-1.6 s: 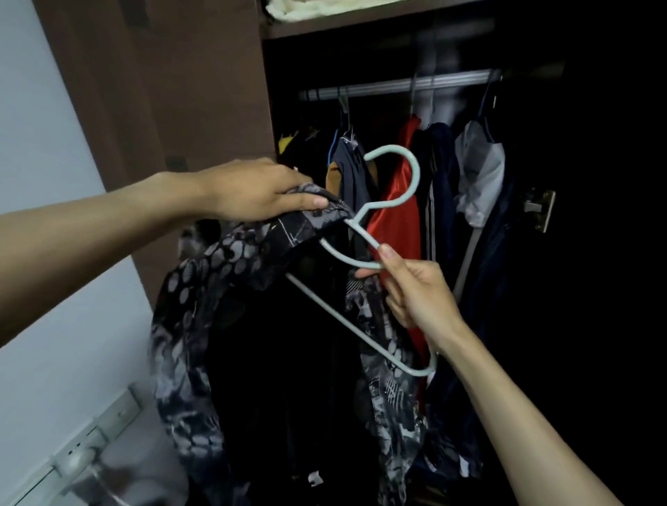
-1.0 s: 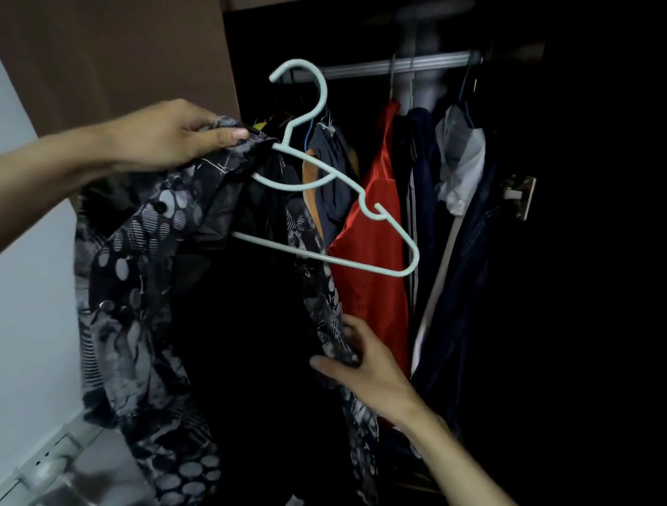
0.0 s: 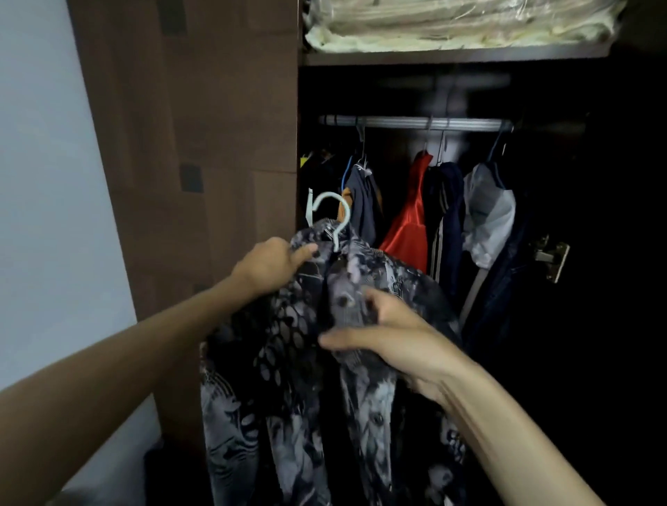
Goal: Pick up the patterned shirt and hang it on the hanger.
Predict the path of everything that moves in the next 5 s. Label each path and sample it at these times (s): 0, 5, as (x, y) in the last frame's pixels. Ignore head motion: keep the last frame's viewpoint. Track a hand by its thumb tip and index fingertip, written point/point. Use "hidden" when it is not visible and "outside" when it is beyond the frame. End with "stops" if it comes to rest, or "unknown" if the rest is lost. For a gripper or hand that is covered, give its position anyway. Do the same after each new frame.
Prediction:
black and grey patterned shirt: (323, 376) (281, 392)
right hand: (320, 340)/(326, 305) (361, 330)/(381, 307)

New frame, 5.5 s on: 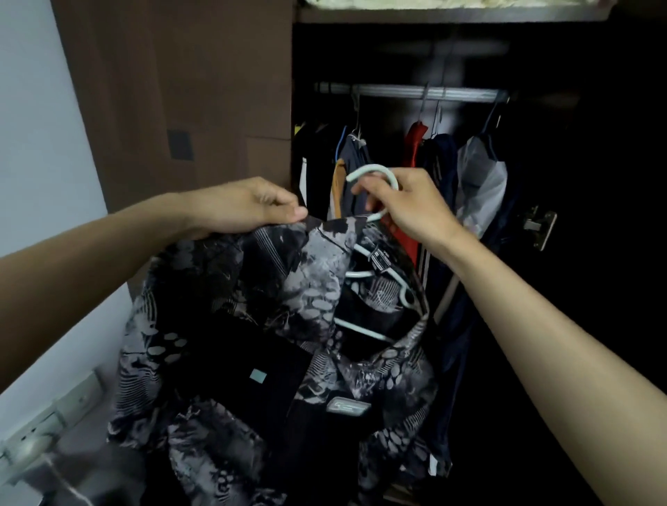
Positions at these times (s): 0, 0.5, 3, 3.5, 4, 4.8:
black and grey patterned shirt: (276, 360) (317, 355) (357, 251) (341, 248) (326, 246) (357, 219)
pale green plastic hanger: (365, 250) (379, 223) (381, 132) (372, 144) (363, 155) (395, 106)
left hand: (309, 213)/(291, 238) (235, 192)/(244, 201) (350, 130)/(353, 155) (337, 137)/(349, 147) (319, 127)/(338, 147) (342, 128)/(349, 151)
right hand: (364, 175)/(360, 193) (406, 143)/(424, 186) (350, 156)/(341, 159) unknown

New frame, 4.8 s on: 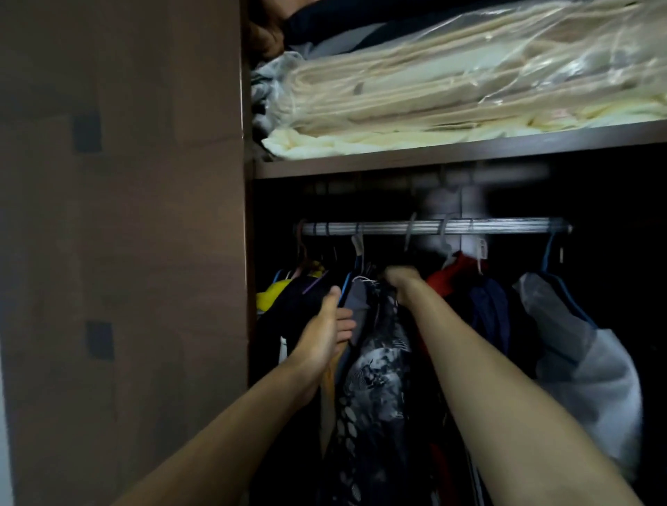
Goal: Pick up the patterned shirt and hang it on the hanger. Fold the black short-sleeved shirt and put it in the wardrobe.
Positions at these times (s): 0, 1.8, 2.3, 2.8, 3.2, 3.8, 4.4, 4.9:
black and grey patterned shirt: (375, 402) (374, 439) (371, 466) (371, 474) outside hidden hidden hidden
pale green plastic hanger: (407, 242) (395, 257) (395, 257) (395, 257) (395, 257) hidden hidden hidden
left hand: (338, 290)/(352, 312) (389, 454)/(346, 377) (363, 451)/(336, 395) (362, 467)/(339, 413) outside unknown

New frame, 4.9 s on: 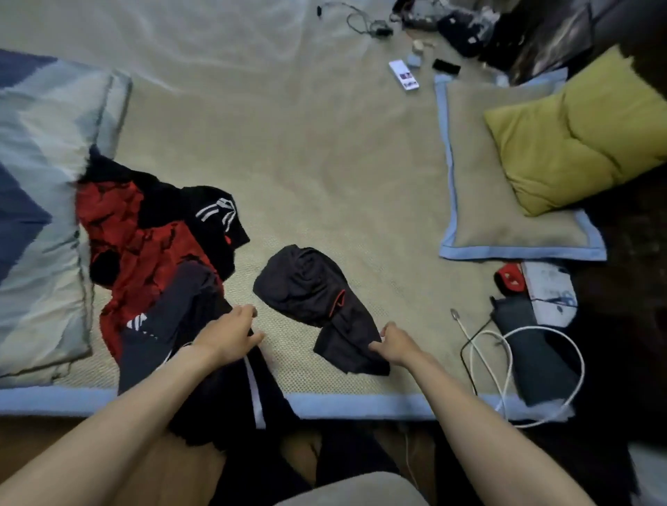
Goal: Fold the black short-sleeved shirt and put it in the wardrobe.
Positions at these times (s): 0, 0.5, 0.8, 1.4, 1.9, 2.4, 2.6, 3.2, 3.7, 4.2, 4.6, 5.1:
black short-sleeved Astralis shirt: (318, 305) (334, 306) (369, 305) (494, 93) outside (536, 171) (656, 210) (578, 222) (549, 175) (595, 198) outside outside
left hand: (263, 332)/(253, 315) (333, 304)/(323, 300) (352, 249)/(358, 258) outside outside outside (605, 12)/outside outside outside outside unknown
right hand: (370, 348)/(381, 341) (351, 344)/(359, 335) (359, 283)/(365, 270) outside outside outside outside outside outside outside outside outside

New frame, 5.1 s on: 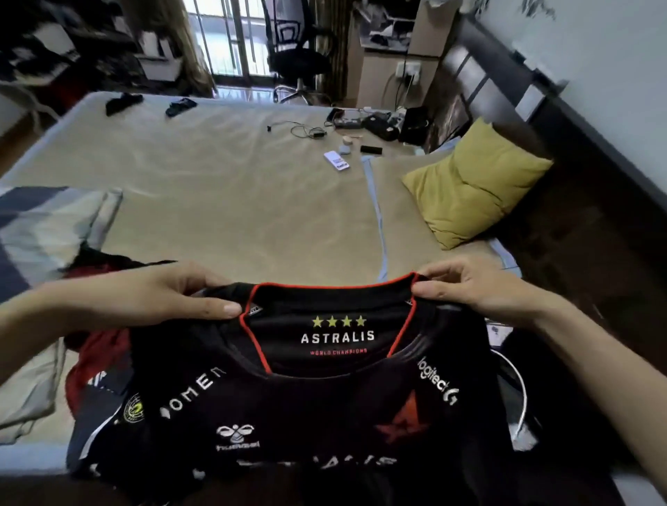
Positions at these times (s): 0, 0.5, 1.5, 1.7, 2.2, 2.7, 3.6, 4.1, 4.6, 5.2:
black short-sleeved Astralis shirt: (323, 428) (298, 330) (293, 308) (285, 302) (288, 306) (297, 314) (274, 310) (266, 309) (276, 306) (321, 304)
left hand: (240, 312)/(248, 320) (266, 271)/(256, 277) (305, 272)/(300, 260) (331, 291)/(325, 276) (333, 292)/(327, 276) (305, 276)/(297, 264) (180, 265)/(183, 273) (176, 256)/(177, 271) (211, 240)/(216, 242) (284, 246)/(286, 233)
right hand: (416, 289)/(401, 295) (325, 267)/(330, 269) (319, 243)/(330, 251) (355, 272)/(358, 272) (374, 259)/(391, 256) (365, 262)/(371, 244) (219, 282)/(218, 272) (167, 291)/(180, 270) (246, 241)/(243, 245) (367, 262)/(367, 264)

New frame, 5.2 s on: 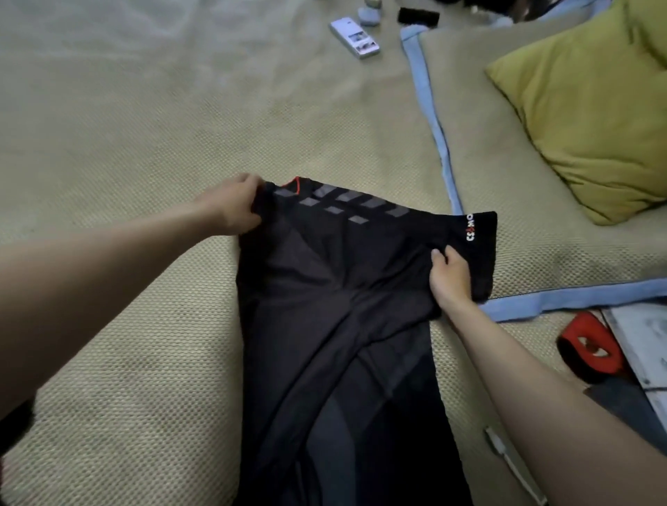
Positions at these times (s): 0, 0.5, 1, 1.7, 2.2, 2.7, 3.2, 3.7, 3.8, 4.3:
black short-sleeved Astralis shirt: (339, 344) (348, 326) (349, 316) (360, 345) (352, 347) (346, 335) (341, 339) (350, 370) (351, 377) (350, 382)
left hand: (255, 218)/(260, 187) (290, 191)/(286, 184) (303, 177)/(296, 172) (285, 227)/(255, 213) (275, 188)/(267, 197) (274, 192)/(253, 196) outside outside outside outside
right hand: (434, 252)/(428, 251) (459, 237)/(452, 235) (488, 220)/(489, 217) (484, 280)/(504, 263) (407, 323)/(433, 358) (373, 360)/(378, 356) outside outside outside outside

